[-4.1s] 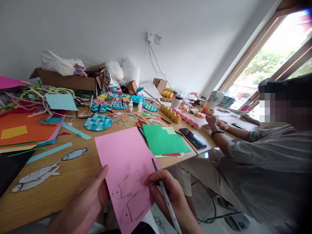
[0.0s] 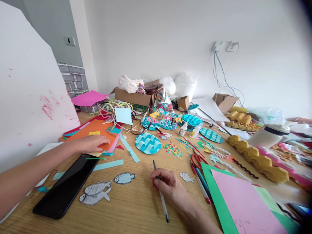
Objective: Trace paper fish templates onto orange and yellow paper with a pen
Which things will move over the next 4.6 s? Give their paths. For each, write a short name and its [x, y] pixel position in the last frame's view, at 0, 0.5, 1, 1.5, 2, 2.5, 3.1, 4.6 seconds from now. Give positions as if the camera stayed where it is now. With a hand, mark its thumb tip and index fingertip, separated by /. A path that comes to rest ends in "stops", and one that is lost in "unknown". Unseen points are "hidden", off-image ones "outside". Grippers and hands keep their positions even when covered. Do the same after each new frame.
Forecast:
clear ballpoint pen: [161, 191] [161, 191] [160, 192] [159, 193] [159, 192] [159, 192] [159, 192] outside
orange paper sheet: hidden [92, 133] [92, 131] [92, 128] [96, 125] [89, 116] [80, 106] [144, 192]
right hand: [152, 182]/[150, 181] [153, 183]/[150, 182] [152, 184]/[149, 183] [153, 185]/[149, 184] [152, 185]/[148, 184] [154, 185]/[149, 183] [153, 184]/[148, 183] outside/[186, 221]

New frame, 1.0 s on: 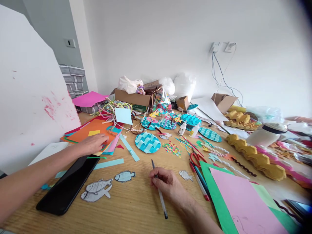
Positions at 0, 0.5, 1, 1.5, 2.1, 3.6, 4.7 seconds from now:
clear ballpoint pen: [159, 189] [159, 190] [159, 189] [159, 189] [158, 189] outside outside
orange paper sheet: [93, 131] [93, 128] [97, 125] [90, 116] [81, 107] [142, 183] [165, 188]
left hand: [102, 144]/[105, 146] [102, 140]/[102, 136] [99, 122]/[99, 120] [87, 104]/[90, 102] [74, 89]/[77, 86] [119, 152]/[129, 155] [130, 163]/[135, 167]
right hand: [152, 181]/[149, 181] [152, 183]/[148, 182] [152, 182]/[148, 181] [153, 183]/[148, 180] [152, 182]/[148, 180] outside/[184, 216] outside/[200, 218]

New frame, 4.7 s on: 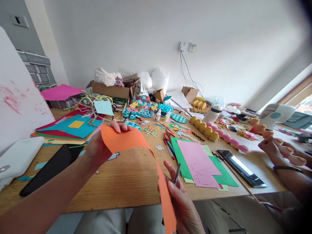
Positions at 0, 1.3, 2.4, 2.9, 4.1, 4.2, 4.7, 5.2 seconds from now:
clear ballpoint pen: [174, 182] [175, 172] [167, 166] [168, 168] [161, 163] [160, 162] [162, 172] [161, 177]
orange paper sheet: [139, 144] [145, 177] [143, 168] [144, 170] [141, 166] stops
left hand: [112, 128]/[117, 133] [105, 157]/[109, 156] [113, 137]/[115, 138] unknown
right hand: [168, 182]/[165, 164] [164, 180]/[163, 171] [160, 171]/[157, 163] [162, 174]/[159, 167] [158, 172]/[155, 164] [158, 172]/[155, 161] [163, 178]/[159, 172] [160, 183]/[155, 179]

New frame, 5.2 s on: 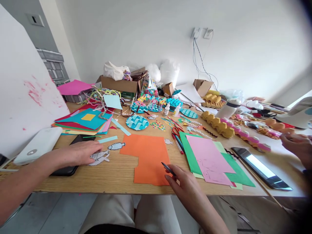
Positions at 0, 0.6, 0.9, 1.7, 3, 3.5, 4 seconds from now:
clear ballpoint pen: [169, 170] [178, 173] [177, 173] [173, 172] [155, 166] stops
striped paper fish template: [100, 155] [101, 150] [101, 148] [154, 174] [146, 174] stops
left hand: [92, 154]/[97, 157] [92, 151]/[96, 155] [92, 143]/[101, 145] [141, 172]/[148, 171] [131, 177]/[142, 179] [126, 172]/[136, 177] [129, 176]/[142, 180]
right hand: [168, 175]/[163, 171] [175, 177]/[169, 175] [175, 176]/[170, 176] [159, 177]/[158, 175] [155, 172]/[153, 175] stops

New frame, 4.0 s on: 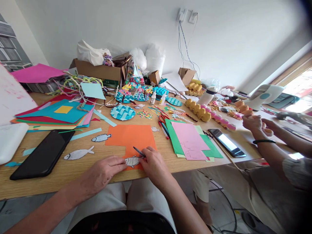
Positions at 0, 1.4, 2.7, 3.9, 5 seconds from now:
clear ballpoint pen: [140, 153] [138, 171] [168, 162] [148, 169] [153, 159]
right hand: [142, 159]/[140, 161] [146, 173]/[132, 165] [168, 147]/[161, 140] [140, 162]/[136, 159] [139, 154]/[134, 153]

